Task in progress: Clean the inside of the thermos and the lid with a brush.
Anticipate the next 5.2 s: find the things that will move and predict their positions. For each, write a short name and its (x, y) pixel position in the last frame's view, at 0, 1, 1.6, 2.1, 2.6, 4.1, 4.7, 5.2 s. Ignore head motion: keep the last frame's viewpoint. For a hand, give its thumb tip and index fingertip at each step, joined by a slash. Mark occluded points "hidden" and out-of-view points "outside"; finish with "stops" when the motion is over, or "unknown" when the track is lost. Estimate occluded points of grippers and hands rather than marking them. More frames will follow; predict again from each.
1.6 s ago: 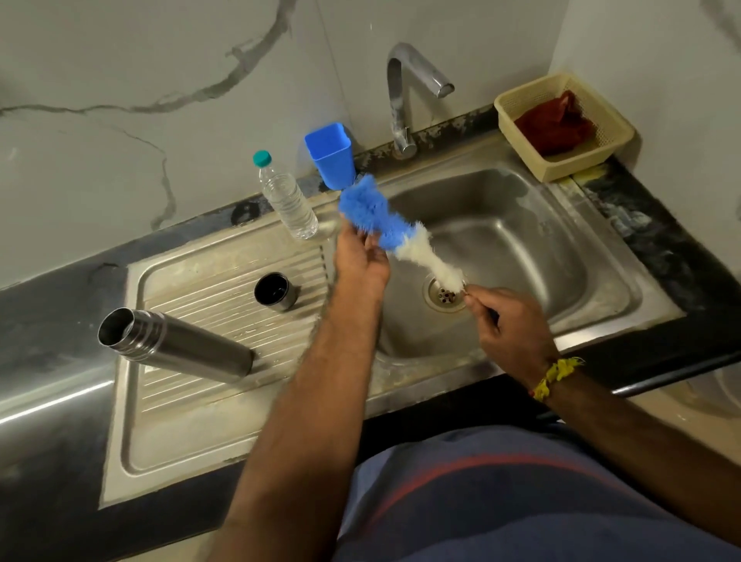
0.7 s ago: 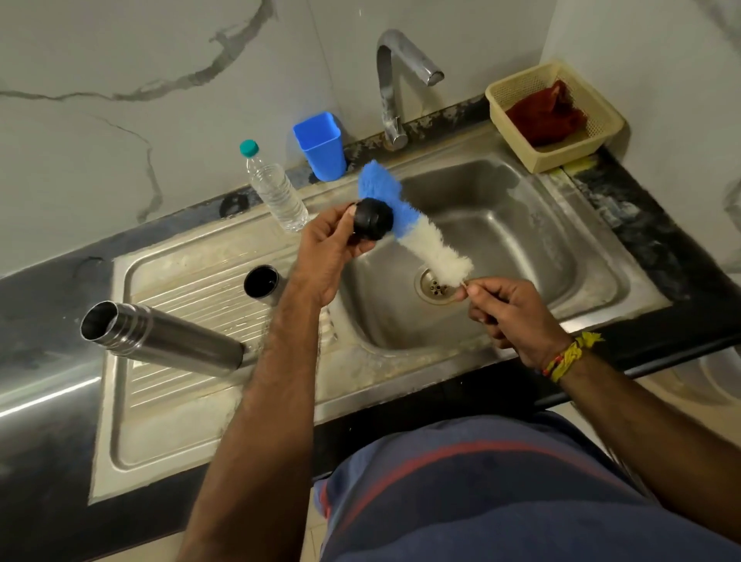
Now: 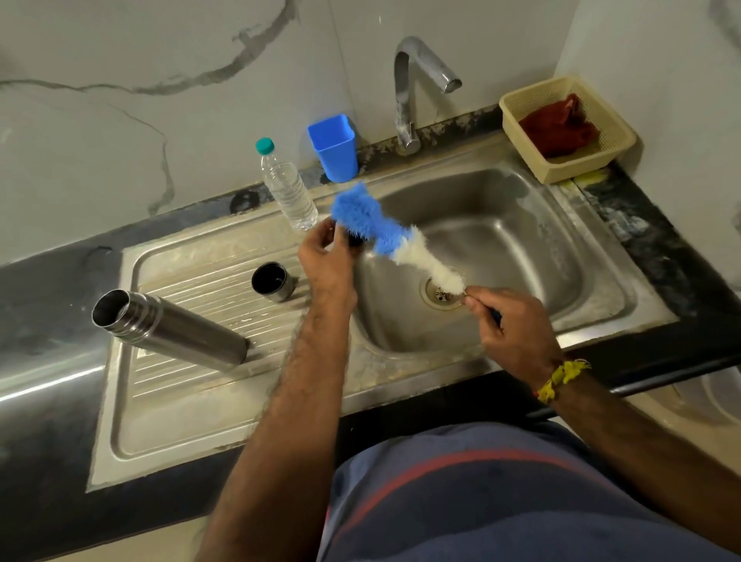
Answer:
blue and white bottle brush: (415, 251) (423, 246) (420, 260) (430, 252) (384, 273) (431, 261) (435, 269) (427, 276)
black thermos stopper: (355, 238) (375, 229) (355, 244) (327, 299) (303, 335) (301, 326) stops
steel thermos cup lid: (273, 282) (273, 282) (273, 282) (273, 282) (273, 282) (377, 244) (383, 252) (380, 252)
left hand: (347, 223)/(347, 223) (370, 221)/(370, 217) (375, 246)/(317, 215) (340, 294)/(319, 283) (320, 324)/(278, 309) (379, 259)/(383, 231) (382, 266)/(390, 241) (375, 270)/(385, 241)
right hand: (472, 298)/(462, 286) (473, 297)/(465, 286) (475, 307)/(466, 300) (473, 301)/(463, 299) (428, 309)/(420, 310) (485, 276)/(485, 293) (474, 299)/(479, 295) (476, 304)/(482, 308)

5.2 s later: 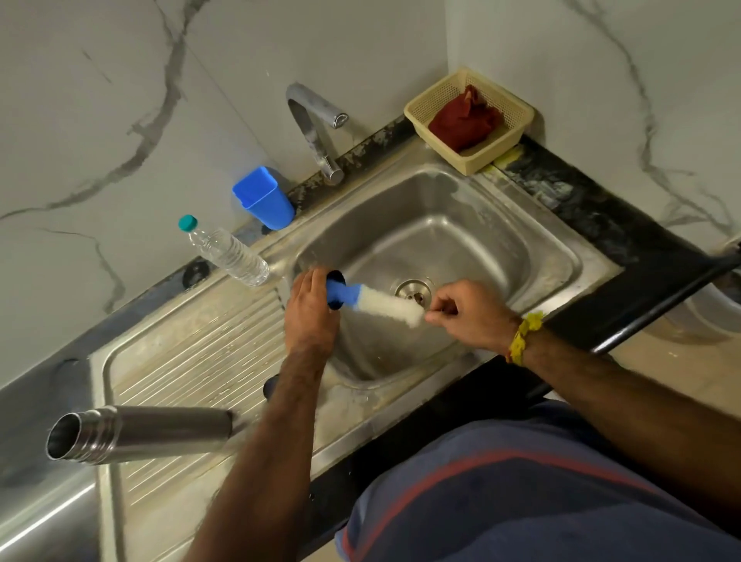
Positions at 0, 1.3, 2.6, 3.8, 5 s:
blue and white bottle brush: (376, 302) (395, 259) (362, 271) (379, 268) (346, 283)
steel thermos cup lid: (331, 290) (273, 283) (309, 260) (306, 253) (292, 274)
left hand: (331, 309)/(331, 279) (299, 277)/(281, 282) (301, 253)/(305, 246) (297, 265)/(300, 265) (282, 276)/(280, 265)
right hand: (430, 316)/(436, 318) (438, 287)/(442, 292) (417, 305)/(426, 312) (420, 299)/(426, 312) (403, 313)/(413, 319)

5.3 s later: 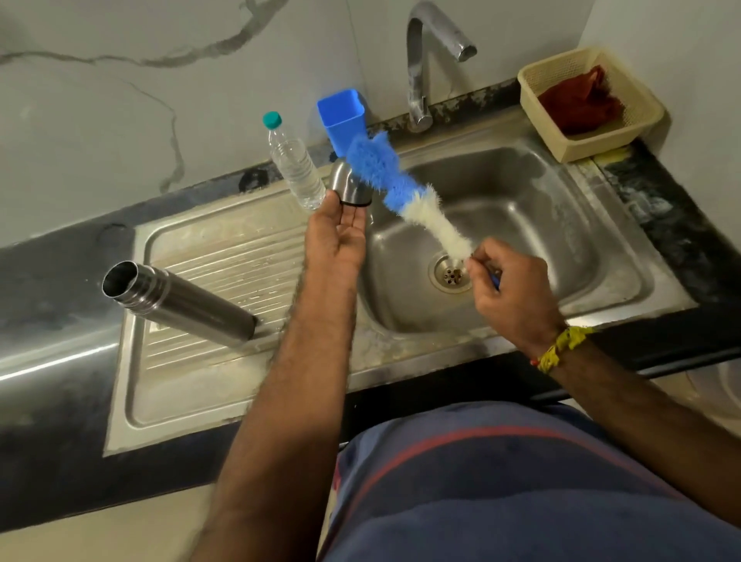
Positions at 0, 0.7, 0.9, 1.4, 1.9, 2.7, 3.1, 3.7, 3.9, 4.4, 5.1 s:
blue and white bottle brush: (425, 211) (433, 214) (423, 217) (436, 224) (425, 237) (408, 253) (412, 253) (400, 263) (403, 270) (374, 282) (404, 246)
steel thermos cup lid: (352, 185) (357, 195) (359, 199) (364, 193) (343, 200) (362, 231) (364, 230) (345, 230) (349, 242) (310, 255) (277, 264)
left hand: (338, 197)/(344, 193) (345, 205)/(343, 197) (352, 203)/(351, 199) (361, 196)/(362, 198) (375, 220)/(315, 169) (375, 248)/(355, 187) (378, 252)/(352, 186) (370, 252)/(325, 190) (363, 266)/(332, 200) (337, 270)/(285, 215) (299, 266)/(260, 248)
right hand: (470, 261)/(476, 271) (472, 262)/(479, 270) (466, 269)/(472, 278) (469, 274)/(478, 286) (475, 275)/(479, 282) (453, 269)/(454, 282) (462, 268)/(465, 279) (444, 283)/(446, 300) (448, 286)/(455, 300) (417, 299)/(415, 317) (439, 274)/(433, 293)

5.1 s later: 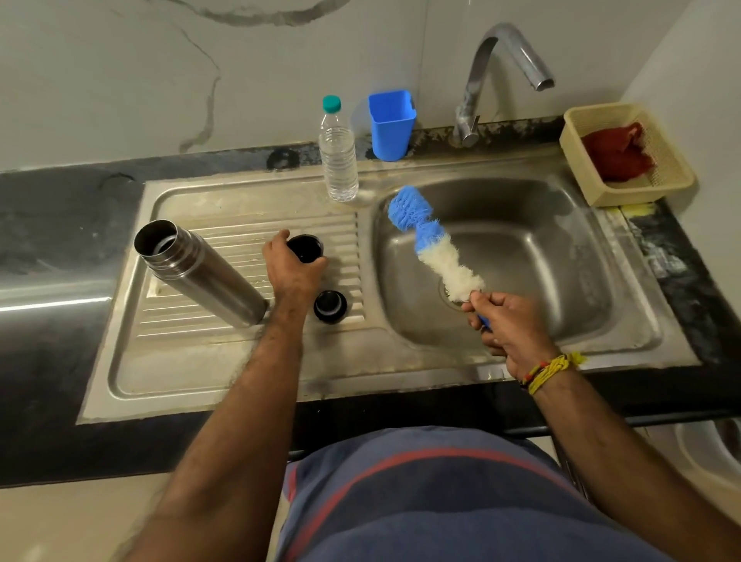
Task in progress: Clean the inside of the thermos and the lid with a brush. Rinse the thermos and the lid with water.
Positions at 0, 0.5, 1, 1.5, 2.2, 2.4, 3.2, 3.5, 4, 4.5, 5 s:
blue and white bottle brush: (442, 258) (461, 253) (510, 218) (502, 210) (505, 234) (497, 212) (512, 214) (527, 245) (524, 251) (531, 243) (529, 208)
chrome tap handle: (464, 136) (464, 136) (464, 136) (473, 122) (463, 137) (463, 134) (464, 132) (468, 132) (468, 134) (470, 125) (465, 133)
left hand: (325, 258)/(286, 231) (353, 239)/(307, 197) (449, 165)/(428, 142) (484, 112)/(470, 137) (462, 122)/(458, 137) (464, 121)/(459, 135) (463, 135)/(466, 129) (470, 143)/(475, 123) (470, 148)/(478, 127) (481, 116)/(480, 115) (464, 122)/(465, 119)
right hand: (473, 293)/(463, 310) (485, 288)/(474, 303) (532, 251)/(515, 265) (525, 238)/(510, 249) (524, 260)/(511, 268) (516, 240)/(506, 247) (541, 244)/(535, 252) (558, 279)/(549, 283) (541, 279)/(537, 288) (545, 263)/(541, 272) (553, 220)/(536, 212)

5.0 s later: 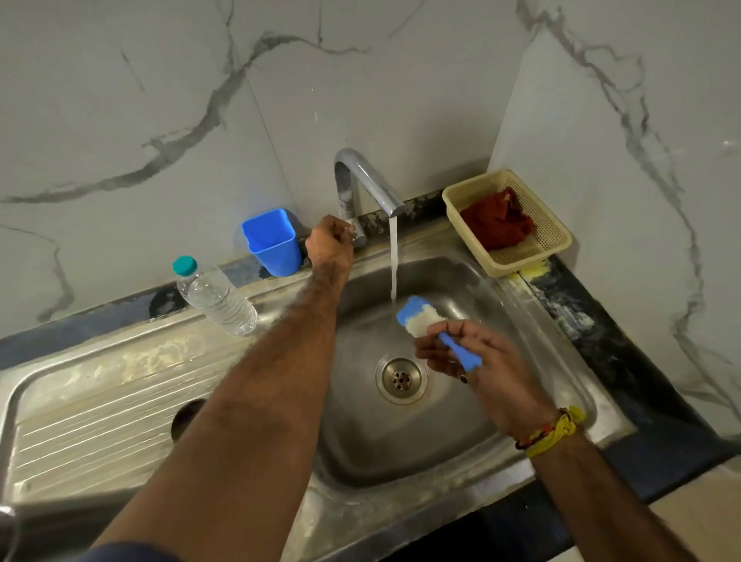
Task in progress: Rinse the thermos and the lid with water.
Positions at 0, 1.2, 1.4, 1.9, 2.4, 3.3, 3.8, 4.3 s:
blue and white bottle brush: (425, 322) (249, 182) (253, 188) (252, 204) stops
steel thermos body: (58, 531) (58, 531) (58, 531) (58, 531) (58, 531) (33, 527) (255, 345) (238, 337)
left hand: (346, 231)/(346, 227) (298, 399)/(266, 361) (306, 400)/(267, 362) (312, 401)/(269, 361) (307, 386)/(267, 362) (134, 498)/(59, 524) (286, 377)/(229, 359) (280, 369)/(224, 357)
right hand: (449, 341)/(430, 334) (247, 141)/(245, 139) (235, 139)/(232, 138) (224, 169)/(246, 145) (279, 268)/(287, 253) (261, 437)/(259, 433) (364, 361)/(372, 347) (359, 359)/(363, 338)

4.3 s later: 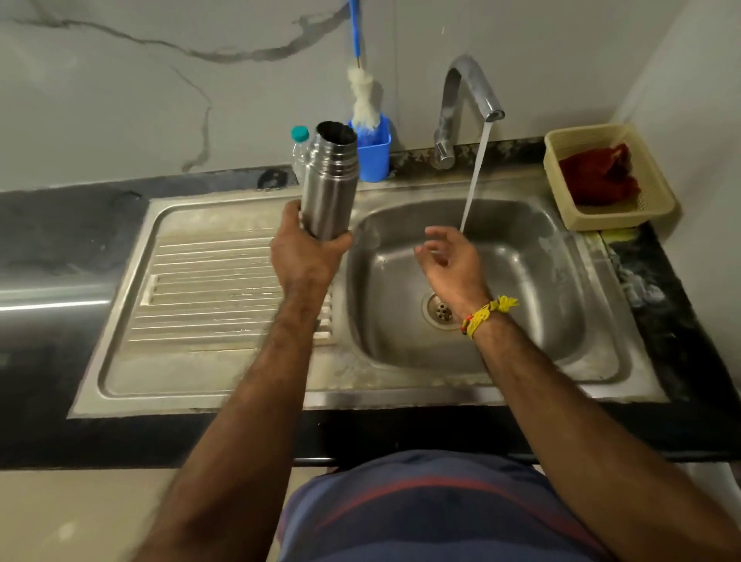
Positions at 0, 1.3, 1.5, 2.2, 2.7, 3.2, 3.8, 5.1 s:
steel thermos body: (329, 189) (458, 232) (454, 230) (460, 214) (466, 228) (465, 230) (449, 215) (472, 228)
left hand: (352, 230)/(312, 208) (465, 267)/(447, 241) (466, 264)/(444, 240) (476, 250)/(448, 214) (477, 252)/(461, 219) (477, 243)/(468, 220) (445, 186)/(426, 176) (459, 173)/(442, 181)
right hand: (416, 247)/(425, 233) (445, 217)/(467, 195) (441, 210)/(462, 193) (460, 179)/(476, 191) (448, 189)/(477, 172) (442, 204)/(470, 174) (488, 202)/(483, 217) (519, 224)/(503, 248)

